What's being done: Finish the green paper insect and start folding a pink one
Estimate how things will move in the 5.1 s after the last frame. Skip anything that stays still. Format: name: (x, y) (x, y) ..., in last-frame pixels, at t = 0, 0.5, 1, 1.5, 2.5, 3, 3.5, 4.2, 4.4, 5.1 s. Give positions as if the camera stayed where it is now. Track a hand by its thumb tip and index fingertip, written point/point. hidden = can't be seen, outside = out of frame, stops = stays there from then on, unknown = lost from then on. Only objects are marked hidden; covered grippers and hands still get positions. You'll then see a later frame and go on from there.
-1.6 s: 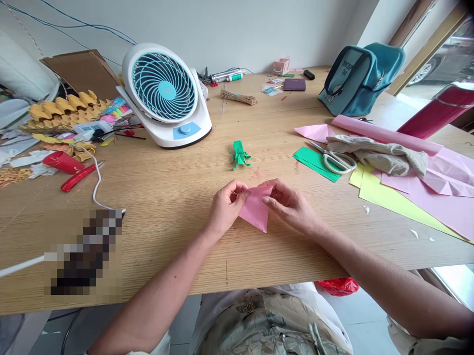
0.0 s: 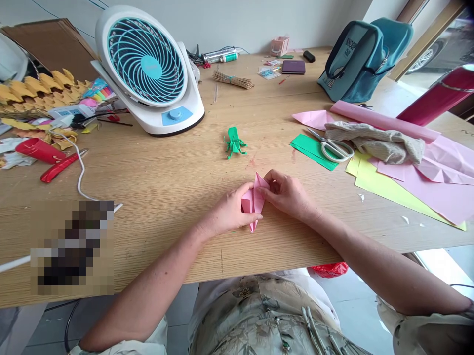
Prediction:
pink folded origami paper: (255, 201) (256, 197) (257, 200) (257, 198) (259, 191) (259, 193) (259, 191) (258, 193) stops
left hand: (259, 216)/(261, 191) (259, 207)/(257, 184) (247, 225)/(261, 215) (247, 226)/(267, 218) (247, 228)/(263, 216) (248, 227)/(265, 211) (251, 225)/(263, 212) (252, 225)/(263, 212) (252, 225)/(263, 212) (253, 225)/(258, 217)
right hand: (260, 190)/(267, 190) (263, 188)/(270, 189) (262, 187)/(263, 187) (259, 183)/(262, 186) (263, 179)/(268, 184) (263, 186)/(265, 189) (262, 191)/(269, 190) (261, 193)/(264, 194) (263, 190)/(263, 190) (255, 200)/(260, 200)

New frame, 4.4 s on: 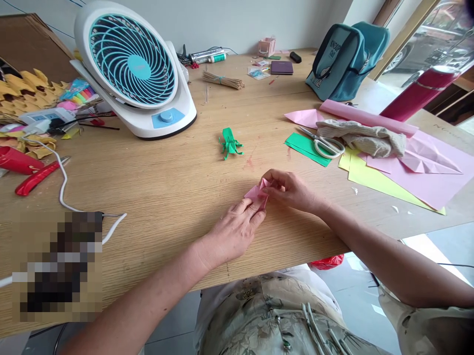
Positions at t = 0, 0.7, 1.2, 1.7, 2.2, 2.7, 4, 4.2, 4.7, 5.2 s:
right hand: (263, 190)/(263, 190) (256, 200)/(261, 199) (255, 201)/(262, 200) (263, 204)/(256, 197) (265, 204)/(252, 191) (265, 205)/(253, 198) (267, 210)/(262, 213) (265, 211)/(264, 214) stops

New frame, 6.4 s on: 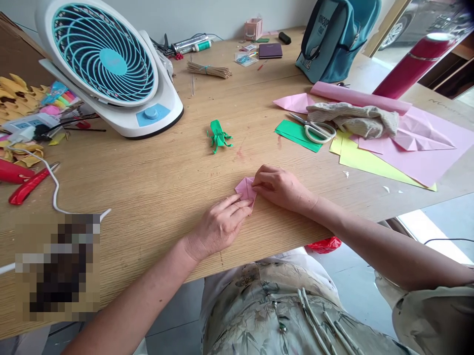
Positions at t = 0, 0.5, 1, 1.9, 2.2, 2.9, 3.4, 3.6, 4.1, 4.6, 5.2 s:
left hand: (241, 216)/(254, 213) (249, 211)/(252, 212) (249, 214)/(250, 215) (249, 213)/(252, 213) (249, 213)/(251, 214) (252, 212)/(250, 208) (250, 210)/(249, 214) (246, 211)/(248, 215) (246, 214)/(246, 220) (247, 214)/(254, 208) (250, 210)/(248, 213)

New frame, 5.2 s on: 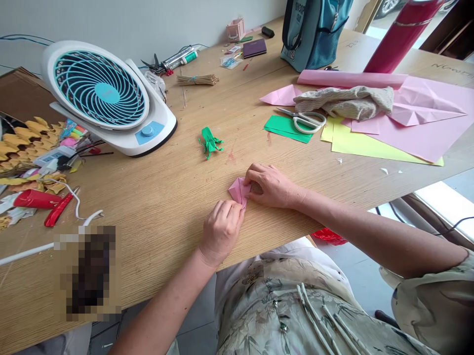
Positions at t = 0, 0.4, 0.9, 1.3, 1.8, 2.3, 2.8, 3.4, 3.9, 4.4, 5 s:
left hand: (243, 209)/(242, 212) (240, 211)/(244, 212) (241, 213)/(244, 216) (238, 218)/(247, 211) (238, 217)/(245, 214) (237, 218)/(245, 214) (238, 219)/(244, 218) (229, 194)/(245, 184) (234, 195)/(242, 187) (227, 193)/(239, 186) (225, 195)/(236, 192)
right hand: (247, 194)/(247, 187) (247, 195)/(246, 187) (245, 198)/(248, 188) (245, 200)/(247, 187) (248, 192)/(246, 188) (254, 197)/(241, 192) (255, 210)/(244, 206) (258, 212)/(246, 210) (259, 231)/(242, 218) (263, 211)/(257, 212) (250, 199)/(248, 205)

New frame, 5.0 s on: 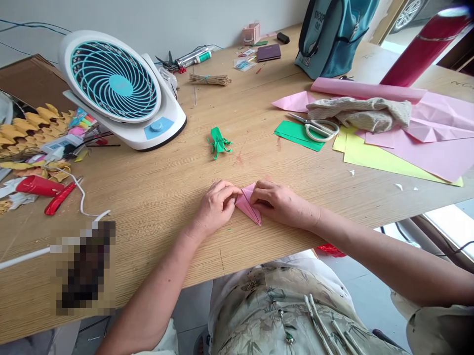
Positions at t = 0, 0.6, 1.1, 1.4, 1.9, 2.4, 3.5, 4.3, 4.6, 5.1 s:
pink folded origami paper: (249, 203) (250, 205) (247, 206) (248, 204) (249, 203) (248, 202) (245, 199) (243, 187) (244, 185) (247, 187)
left hand: (232, 197)/(243, 195) (236, 201)/(244, 204) (237, 204)/(241, 198) (238, 205)/(245, 194) (241, 194)/(245, 196) (235, 189)/(239, 188) (240, 194)/(237, 188) (239, 198)/(234, 184) (237, 197)/(237, 188) (238, 195)/(241, 186)
right hand: (257, 204)/(255, 209) (258, 204)/(248, 202) (260, 205)/(240, 197) (258, 203)/(241, 191) (258, 200)/(244, 191) (250, 193)/(245, 188) (251, 185)/(244, 185) (248, 179)/(246, 180) (247, 181)/(250, 179) (248, 180)/(251, 179)

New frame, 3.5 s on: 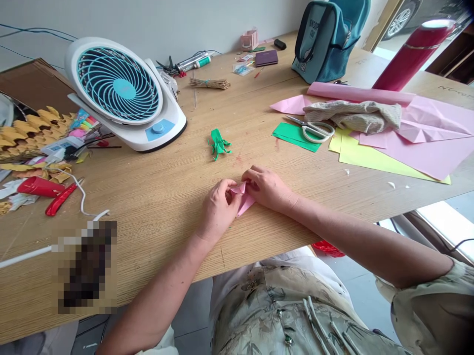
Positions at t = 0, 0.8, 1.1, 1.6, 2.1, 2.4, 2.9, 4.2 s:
pink folded origami paper: (244, 198) (242, 187) (243, 185) (246, 187) (245, 189) (249, 191) stops
left hand: (239, 194)/(236, 188) (238, 197)/(233, 184) (236, 197)/(236, 188) (237, 195)/(240, 186) (237, 189)/(235, 190) (238, 191)/(242, 190) (239, 195)/(245, 195) (238, 203)/(247, 197)
right hand: (250, 185)/(242, 185) (247, 179)/(245, 180) (246, 181)/(249, 179) (247, 180)/(249, 179) (244, 182)/(250, 183) (249, 179)/(247, 180) (243, 181)/(242, 173) (254, 181)/(243, 172)

